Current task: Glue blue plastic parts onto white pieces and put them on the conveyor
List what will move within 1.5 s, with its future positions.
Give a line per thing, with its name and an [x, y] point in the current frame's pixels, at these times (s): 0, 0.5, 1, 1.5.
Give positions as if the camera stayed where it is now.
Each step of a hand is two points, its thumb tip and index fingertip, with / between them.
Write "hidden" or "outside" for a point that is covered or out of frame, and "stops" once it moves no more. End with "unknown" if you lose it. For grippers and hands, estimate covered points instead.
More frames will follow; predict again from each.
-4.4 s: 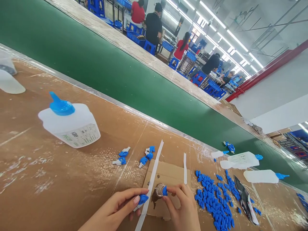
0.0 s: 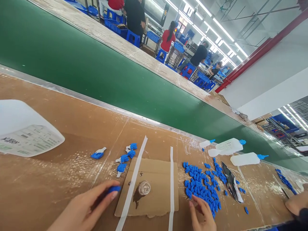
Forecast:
blue and white plastic piece: [114, 189] [122, 172] stops
blue and white plastic piece: [98, 154] [98, 154] [98, 153] [106, 161]
small blue plastic part: hidden [188, 199] [184, 190] [188, 194]
left hand: [115, 193]/[119, 187] [121, 174]/[122, 168] [94, 158]/[98, 152] [97, 164]/[102, 156]
right hand: [189, 201]/[188, 197] [187, 201]/[188, 197] [183, 193]/[182, 189] [186, 195]/[186, 193]

